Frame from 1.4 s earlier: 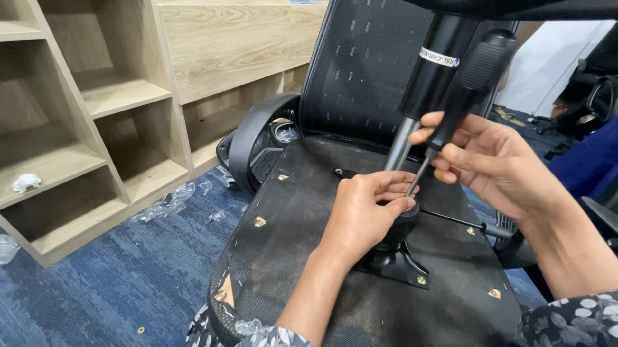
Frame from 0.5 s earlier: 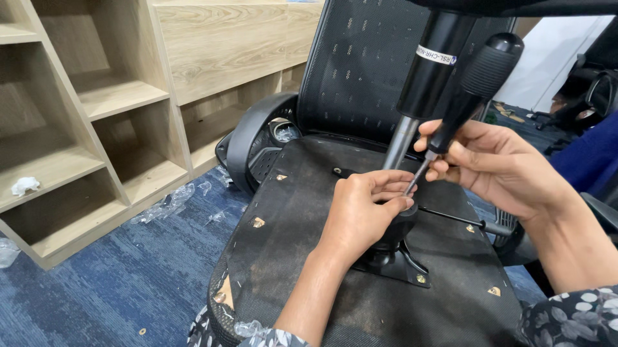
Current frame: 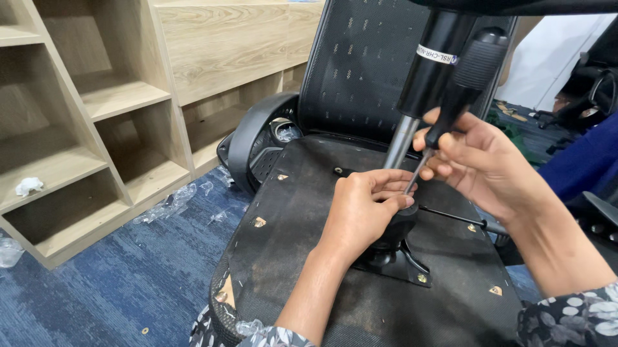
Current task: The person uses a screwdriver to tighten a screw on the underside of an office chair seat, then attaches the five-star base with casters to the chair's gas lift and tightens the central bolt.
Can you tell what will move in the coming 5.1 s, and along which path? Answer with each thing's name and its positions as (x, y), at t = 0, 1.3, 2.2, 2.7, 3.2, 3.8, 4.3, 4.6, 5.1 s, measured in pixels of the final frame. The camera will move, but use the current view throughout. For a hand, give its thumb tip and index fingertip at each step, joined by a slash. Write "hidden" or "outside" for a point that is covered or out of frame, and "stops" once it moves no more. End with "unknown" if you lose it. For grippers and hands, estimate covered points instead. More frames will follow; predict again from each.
black-handled screwdriver: (453, 106) (461, 108) (459, 108) (462, 109) (455, 107) (454, 107) (440, 105) (449, 107) (442, 108)
right hand: (446, 140)/(425, 117) (437, 149)/(438, 118) (441, 143)/(430, 119) (437, 145)/(440, 132) (447, 147)/(429, 132) (443, 145)/(423, 124) (444, 139)/(413, 119) (431, 140)/(432, 119) (440, 139)/(421, 120)

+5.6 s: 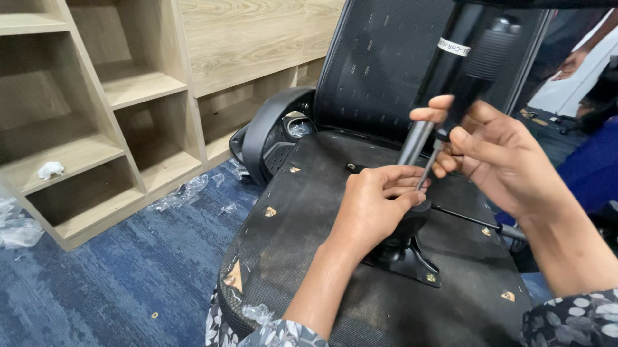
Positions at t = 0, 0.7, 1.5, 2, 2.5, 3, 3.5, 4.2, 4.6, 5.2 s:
black-handled screwdriver: (462, 100) (470, 103) (478, 102) (457, 99) (473, 102) (479, 100) (482, 105) (488, 104) (467, 101) (480, 101)
left hand: (422, 196)/(421, 171) (423, 197)/(423, 172) (422, 193)/(423, 169) (420, 193)/(421, 170) (422, 194)/(423, 170) (418, 194)/(421, 170) (416, 193)/(421, 171) (420, 197)/(422, 172) (408, 188)/(423, 167) (426, 175)/(433, 165)
right hand: (461, 135)/(440, 109) (454, 139)/(439, 112) (468, 139)/(448, 117) (461, 131)/(439, 105) (441, 135)/(431, 119) (443, 134)/(449, 113) (461, 138)/(456, 118) (456, 143)/(459, 121) (465, 132)/(442, 103) (451, 134)/(461, 116)

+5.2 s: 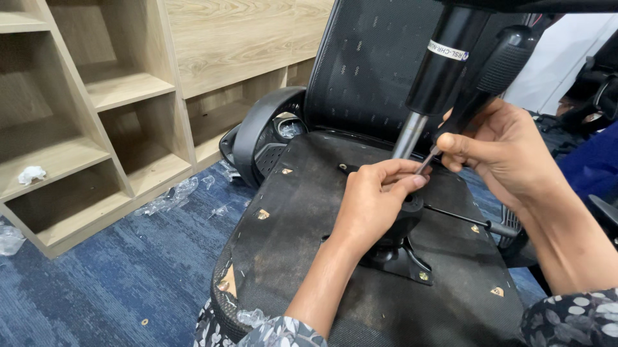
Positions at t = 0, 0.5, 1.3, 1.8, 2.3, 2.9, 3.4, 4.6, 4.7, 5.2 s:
black-handled screwdriver: (471, 104) (474, 103) (465, 103) (453, 106) (465, 108) (464, 109) (473, 106) (485, 119) (484, 119) (507, 93)
left hand: (420, 177)/(426, 168) (425, 183)/(429, 173) (419, 177)/(428, 169) (419, 181)/(433, 175) (419, 186)/(427, 176) (413, 182)/(425, 170) (423, 208)/(407, 167) (427, 215)/(409, 170) stops
right hand: (443, 136)/(453, 119) (456, 138)/(450, 122) (445, 137)/(437, 111) (450, 129)/(430, 112) (437, 143)/(443, 117) (442, 153)/(435, 131) (433, 146)/(447, 114) (454, 161)/(444, 136) (460, 157)/(441, 136) (509, 114)/(482, 86)

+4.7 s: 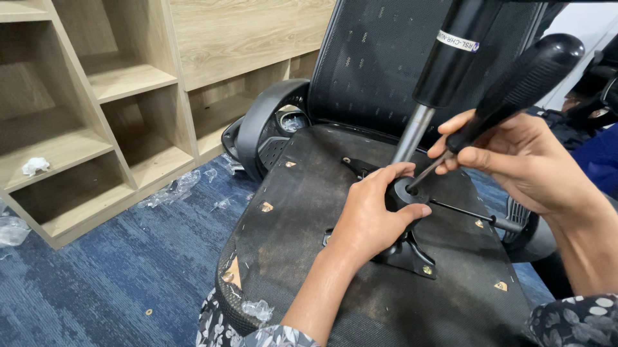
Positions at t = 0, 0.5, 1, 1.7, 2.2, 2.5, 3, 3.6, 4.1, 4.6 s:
black-handled screwdriver: (488, 114) (512, 87) (526, 89) (520, 99) (523, 121) (507, 134) (465, 166) (450, 182) (449, 197) (373, 216)
black office chair: (364, 204) (364, 204) (364, 204) (365, 207) (374, 218) (391, 212) (389, 211) (389, 204) stops
left hand: (428, 210)/(411, 165) (428, 211)/(411, 167) (419, 211)/(406, 184) (414, 222)/(394, 171) (437, 237)/(395, 191) (435, 249)/(408, 189) (381, 266)/(355, 221) (315, 250)/(304, 217) (328, 268)/(332, 264) (305, 289)/(318, 276)
right hand: (463, 152)/(444, 131) (513, 108)/(487, 81) (549, 85)/(505, 79) (551, 92)/(500, 97) (523, 123)/(495, 123) (503, 140)/(480, 134) (451, 180)/(445, 166) (441, 192)/(433, 183) (437, 213)/(438, 193) (377, 231)/(355, 201)

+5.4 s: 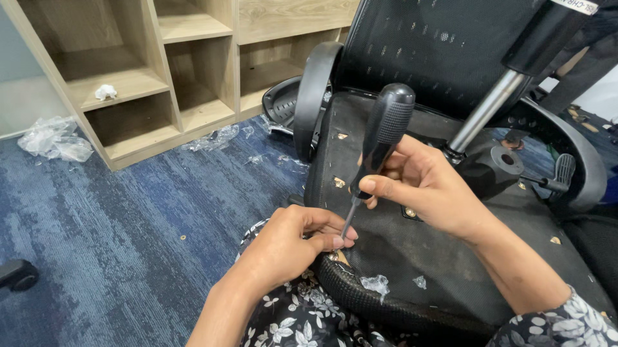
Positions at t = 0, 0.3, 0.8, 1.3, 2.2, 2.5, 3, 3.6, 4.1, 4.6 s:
black-handled screwdriver: (374, 160) (365, 161) (361, 151) (401, 178) (385, 179) (391, 174) (455, 103) (515, 70) (598, 87) outside
black office chair: (430, 169) (430, 169) (430, 169) (430, 169) (430, 169) (430, 169) (515, 80) outside outside outside
left hand: (341, 242)/(348, 237) (339, 248)/(347, 248) (350, 242)/(353, 234) (381, 237)/(362, 206) (362, 227)/(351, 199) (366, 217)/(357, 190) (396, 129)/(361, 149) (413, 97)/(367, 102) outside outside
right hand: (364, 184)/(357, 164) (352, 186)/(349, 162) (362, 171)/(357, 142) (410, 200)/(414, 188) (393, 197)/(397, 181) (398, 190)/(403, 175) (459, 120)/(467, 104) (539, 81)/(531, 72) (613, 87)/(582, 96) outside

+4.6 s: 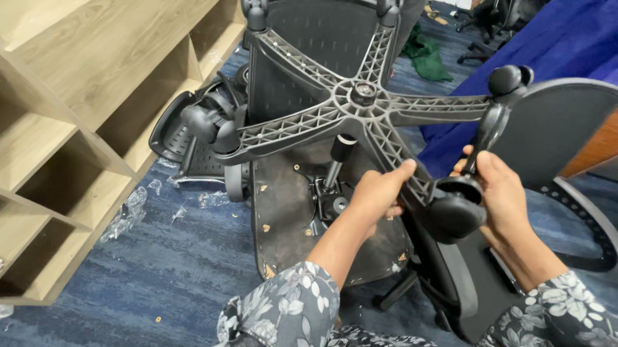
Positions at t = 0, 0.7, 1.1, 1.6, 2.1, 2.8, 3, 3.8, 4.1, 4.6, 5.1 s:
black-handled screwdriver: (481, 145) (486, 106) (475, 115) (467, 114) (455, 117) (448, 117) (447, 120) (414, 139) (412, 136) stops
five-star base with casters: (361, 98) (368, 133) (353, 150) (350, 145) (345, 141) (350, 141) (351, 142) (356, 140) stops
left hand: (413, 164)/(411, 186) (366, 231)/(362, 230) (329, 252)/(318, 248) (308, 228)/(307, 243) (208, 168)/(217, 171) (405, 189)/(392, 161) (408, 205)/(383, 166) (395, 194)/(384, 175) (385, 182)/(387, 179) (390, 178)/(383, 179) (390, 180)/(385, 175)
right hand: (485, 155)/(467, 154) (475, 110)/(476, 101) (469, 117)/(465, 112) (462, 121)/(459, 109) (453, 125)/(445, 105) (445, 119)/(442, 107) (444, 121)/(442, 104) (403, 159)/(401, 132) (409, 151)/(402, 122) (404, 140)/(424, 114) (412, 125)/(413, 84)

